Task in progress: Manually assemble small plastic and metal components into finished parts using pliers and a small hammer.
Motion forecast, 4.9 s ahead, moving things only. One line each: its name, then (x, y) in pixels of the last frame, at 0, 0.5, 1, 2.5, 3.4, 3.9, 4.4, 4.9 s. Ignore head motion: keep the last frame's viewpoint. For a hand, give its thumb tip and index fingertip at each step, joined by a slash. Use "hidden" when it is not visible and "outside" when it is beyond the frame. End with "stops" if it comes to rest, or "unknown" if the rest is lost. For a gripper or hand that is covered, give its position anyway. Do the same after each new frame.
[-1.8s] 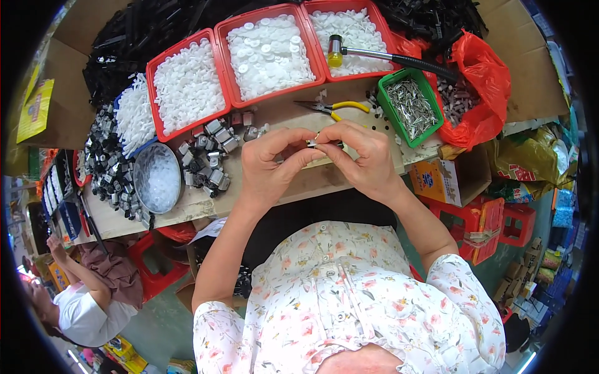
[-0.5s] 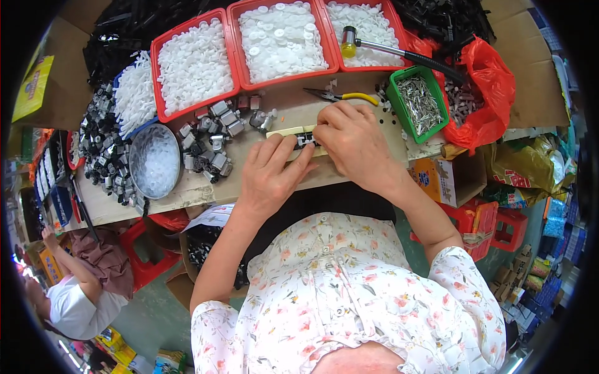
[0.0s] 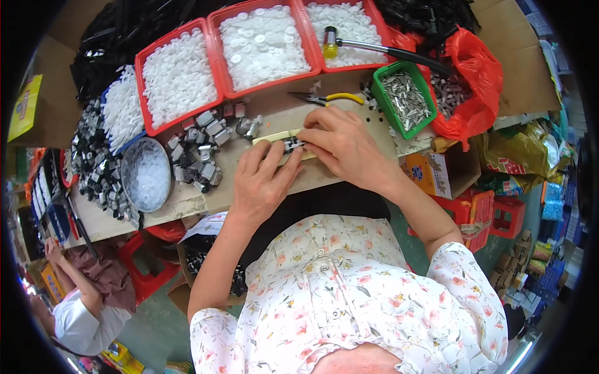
gray lever piece: hidden hidden hidden (449, 100) (394, 112) (309, 151) (305, 151) (313, 151)
long white plastic stem: hidden hidden hidden (108, 109) (159, 161) (270, 151) (275, 151) (286, 145)
left hand: (295, 168)/(297, 151) (293, 166)/(300, 151) (291, 167)/(297, 150) (113, 98)/(111, 100) (146, 165)/(142, 162) (257, 149)/(253, 139) (264, 153)/(262, 154) (275, 147)/(277, 150)
right hand: (311, 149)/(304, 136) (314, 153)/(305, 141) (453, 106)/(451, 97) (452, 101)/(453, 97) (404, 117)/(401, 103) (321, 154)/(309, 146) (318, 154)/(308, 141) (322, 170)/(318, 141)

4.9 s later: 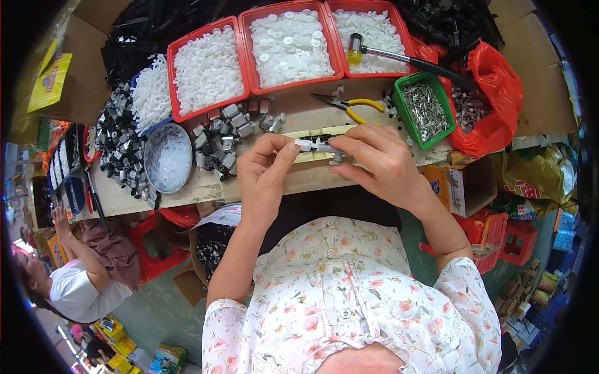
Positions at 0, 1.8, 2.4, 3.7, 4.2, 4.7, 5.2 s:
gray lever piece: (329, 151) (341, 140) (352, 141) (343, 141) stops
long white plastic stem: (304, 144) (321, 142) (336, 141) hidden hidden hidden hidden
left hand: (293, 144)/(296, 148) (312, 152)/(310, 139) (313, 154)/(326, 136) (323, 146)/(323, 137) (323, 149)/(323, 140) (311, 141)/(313, 122) (327, 118)/(310, 69)
right hand: (337, 171)/(335, 143) (357, 153)/(352, 131) (358, 159)/(351, 138) (351, 155)/(348, 133) (359, 145)/(357, 132) (431, 15)/(423, 7) (321, 118)/(312, 97)

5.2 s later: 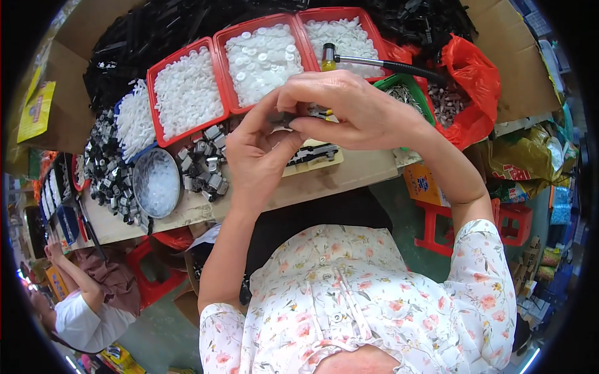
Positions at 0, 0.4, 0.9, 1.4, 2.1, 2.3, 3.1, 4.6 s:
small hammer with yellow and black head: (384, 64) (384, 64) (384, 64) (384, 64) (381, 60) (394, 95) (364, 129) (387, 158)
black plastic casing cover: (292, 116) (285, 128) (291, 159) (302, 155) stops
left hand: (304, 132)/(283, 85) (278, 128)/(265, 106) (235, 152)/(214, 130) (293, 168)/(287, 150) (295, 170)/(300, 150) (294, 170)/(298, 150) (313, 181)/(313, 162) (303, 172)/(304, 153)
right hand: (298, 133)/(287, 114) (313, 142)/(305, 113) (320, 165)/(309, 146) (317, 164)/(305, 145) (364, 55)/(366, 48) (382, 102)/(383, 85) (342, 137)/(323, 108) (373, 147)/(371, 131)

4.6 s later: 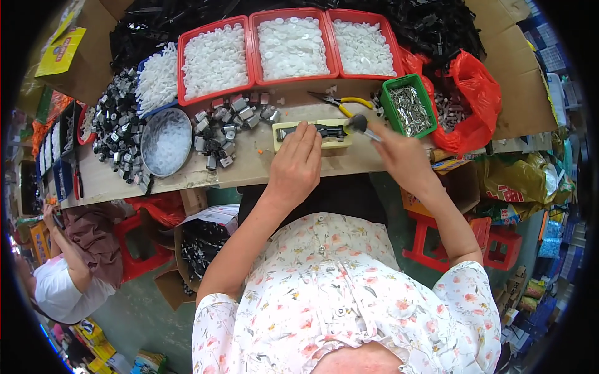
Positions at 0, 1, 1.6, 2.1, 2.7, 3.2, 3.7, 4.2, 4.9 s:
small hammer with yellow and black head: (393, 148) (398, 65) stops
yellow-handled pliers: (340, 104) (340, 104) (340, 104) (340, 104) (340, 104) (342, 103) (354, 111) (348, 113) (360, 161)
black plastic casing base: (315, 134) (310, 101) (297, 135) (311, 146) (285, 108) (304, 134) (264, 114) (310, 112) (310, 177)
black plastic casing cover: (316, 131) (309, 100) (298, 135) (312, 148) (284, 109) (301, 136) (263, 115) (308, 114) (309, 179)
left hand: (313, 152)/(317, 133) (313, 121)/(312, 95) (280, 83)/(290, 104) (295, 93)/(301, 117) (310, 91)/(299, 127) (335, 110)/(308, 135) (240, 68)/(259, 95) (316, 108)/(319, 120) (308, 140)/(311, 187)
right hand: (382, 136)/(382, 121) (375, 63)/(375, 49) (317, 158)/(309, 138) (327, 165)/(321, 130) (358, 126)/(355, 112) (356, 120)/(353, 110) (369, 119)/(365, 114) (370, 130)/(354, 116) (375, 165)/(365, 157)

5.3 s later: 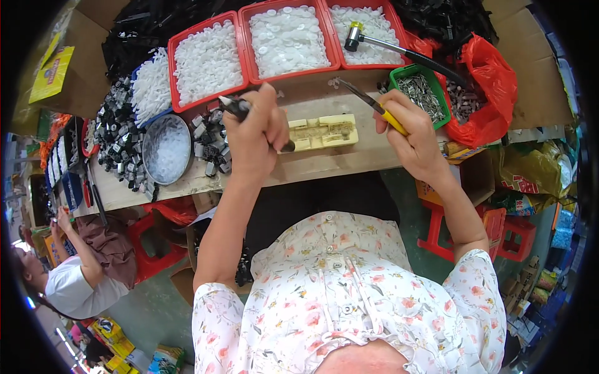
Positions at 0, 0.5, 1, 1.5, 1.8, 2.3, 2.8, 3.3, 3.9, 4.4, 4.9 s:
yellow-handled pliers: (379, 108) (379, 109) (342, 104) (343, 100) (341, 102) (338, 98) stops
black plastic casing base: (255, 122) (303, 155) (237, 235) hidden hidden hidden hidden hidden hidden hidden hidden
black plastic casing cover: (255, 122) (303, 155) (237, 235) hidden hidden hidden hidden hidden hidden hidden hidden
black plastic casing base: hidden hidden hidden hidden (158, 4) (246, 37) (309, 135) stops
small silver and black motor: hidden hidden hidden hidden hidden hidden hidden (216, 155) (229, 149) (286, 136) (289, 136)
left hand: (262, 86)/(262, 126) (328, 126)/(306, 150) (252, 239)/(236, 238) (177, 56)/(176, 52) (167, 25)/(164, 20) (212, 55)/(215, 54) (240, 153)/(232, 141) (228, 164)/(222, 152) (231, 155)/(223, 143) (256, 158)/(254, 139) (285, 158)/(286, 137)
right hand: (394, 133)/(383, 124) (394, 129)/(388, 125) (361, 116)/(353, 106) (366, 121)/(354, 100) (366, 125)/(354, 102) (343, 101)/(331, 77) (332, 146)/(324, 135) (333, 147)/(321, 136) (245, 155)/(234, 141) (294, 142)/(291, 127) (300, 141)/(296, 129)

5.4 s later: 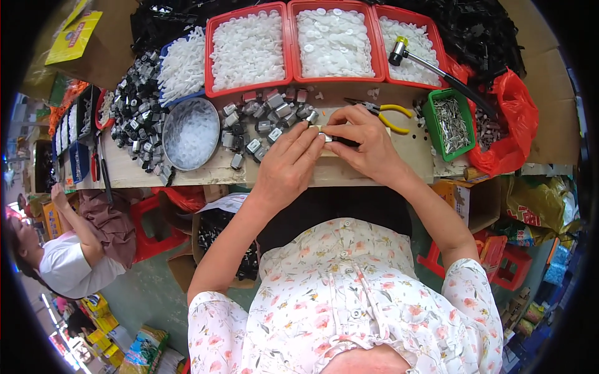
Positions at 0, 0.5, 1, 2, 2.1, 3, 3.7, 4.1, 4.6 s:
small white plastic piece: hidden hidden hidden (318, 109) (320, 112) (334, 125) (343, 136) (342, 144) (341, 140)
small metal pin: hidden hidden (445, 121) (330, 116) (329, 117) (341, 127) (346, 137) (344, 145) (343, 140)
left hand: (314, 155)/(321, 137) (319, 161)/(322, 140) (259, 67)/(258, 57) (307, 99)/(316, 95) (309, 104)/(318, 99) (322, 117)/(326, 112) (339, 142)/(337, 130) (338, 153)/(332, 132) (337, 164)/(338, 145)
right hand: (332, 147)/(328, 130) (431, 129)/(432, 118) (447, 124)/(450, 122) (342, 121)/(347, 116) (338, 122)/(344, 118) (350, 130)/(355, 124) (354, 142)/(357, 133) (353, 147)/(352, 137) (352, 141)/(351, 134)

